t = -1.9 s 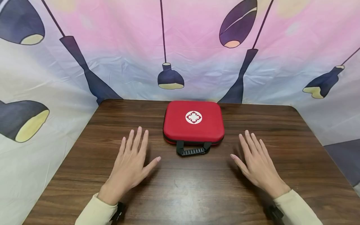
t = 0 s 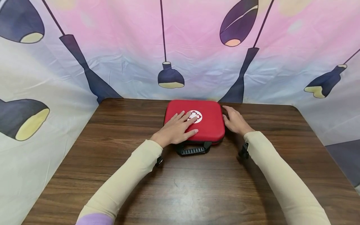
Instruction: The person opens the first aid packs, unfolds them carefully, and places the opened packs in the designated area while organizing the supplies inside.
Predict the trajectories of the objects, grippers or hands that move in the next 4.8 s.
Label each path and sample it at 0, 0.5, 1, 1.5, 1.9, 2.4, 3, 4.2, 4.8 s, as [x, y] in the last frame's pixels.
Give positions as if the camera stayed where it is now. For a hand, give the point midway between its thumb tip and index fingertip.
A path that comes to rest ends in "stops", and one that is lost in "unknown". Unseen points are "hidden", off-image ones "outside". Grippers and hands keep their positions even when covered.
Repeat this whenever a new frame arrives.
red first aid case: [194, 122] [193, 124] [190, 127] [187, 130] [186, 131] [186, 131] [186, 130] [186, 130] [185, 126]
right hand: [219, 110] [216, 109] [212, 110] [209, 114] [210, 118] [212, 118] [215, 119] [217, 129] [219, 140]

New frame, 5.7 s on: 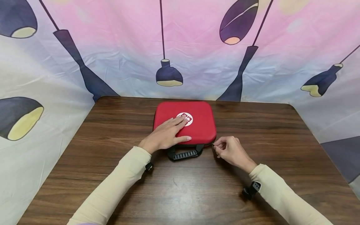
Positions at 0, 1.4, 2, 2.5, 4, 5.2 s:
red first aid case: [184, 124] [182, 128] [178, 132] [179, 133] [182, 134] [183, 134]
left hand: [184, 129] [181, 133] [177, 133] [178, 136] [185, 136] [185, 134]
right hand: [209, 149] [214, 140] [211, 130] [207, 124] [206, 120] [211, 134]

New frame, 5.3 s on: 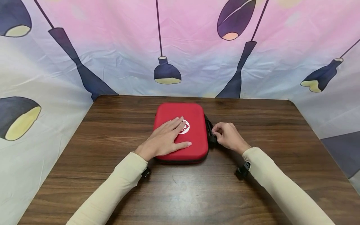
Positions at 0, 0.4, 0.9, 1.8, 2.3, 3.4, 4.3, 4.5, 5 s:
red first aid case: [181, 132] [181, 132] [181, 132] [180, 130] [181, 130] [180, 129] [174, 130] stops
right hand: [211, 134] [212, 140] [209, 148] [207, 157] [203, 163] [202, 161] [206, 146] [208, 142] [208, 132]

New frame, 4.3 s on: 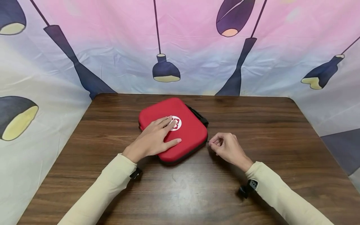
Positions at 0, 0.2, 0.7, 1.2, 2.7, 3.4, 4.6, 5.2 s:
right hand: [206, 145] [207, 140] [208, 130] [208, 126] [207, 123] [210, 132] [210, 149] [203, 155]

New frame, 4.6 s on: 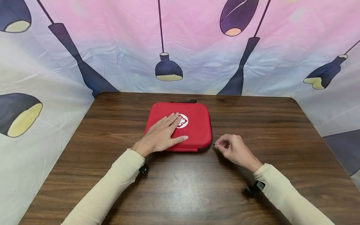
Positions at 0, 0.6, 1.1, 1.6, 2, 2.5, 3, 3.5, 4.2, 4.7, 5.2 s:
red first aid case: [179, 126] [179, 126] [179, 125] [179, 125] [178, 126] [175, 128] [176, 132] [180, 134] [185, 132] stops
left hand: [179, 127] [179, 127] [180, 127] [178, 127] [176, 128] [174, 130] [175, 135] [178, 140] [184, 139] [184, 137] [173, 135]
right hand: [212, 148] [205, 154] [207, 152] [210, 147] [210, 142] [210, 133] [210, 123] [206, 115] [207, 111] [209, 115] [207, 115]

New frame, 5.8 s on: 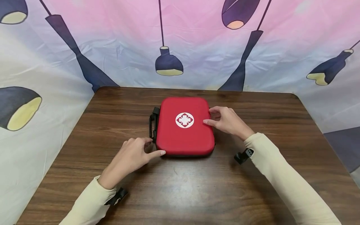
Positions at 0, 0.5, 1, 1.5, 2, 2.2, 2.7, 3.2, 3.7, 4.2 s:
red first aid case: [185, 126] [185, 126] [185, 124] [188, 121] [190, 120] [192, 120] [193, 122] [195, 123] [197, 123] [203, 122]
left hand: [154, 146] [156, 147] [157, 142] [163, 134] [173, 127] [176, 125] [188, 125] [185, 123] [149, 132] [148, 134]
right hand: [202, 116] [200, 121] [201, 120] [205, 121] [210, 120] [207, 116] [193, 112] [200, 109] [218, 107] [239, 105]

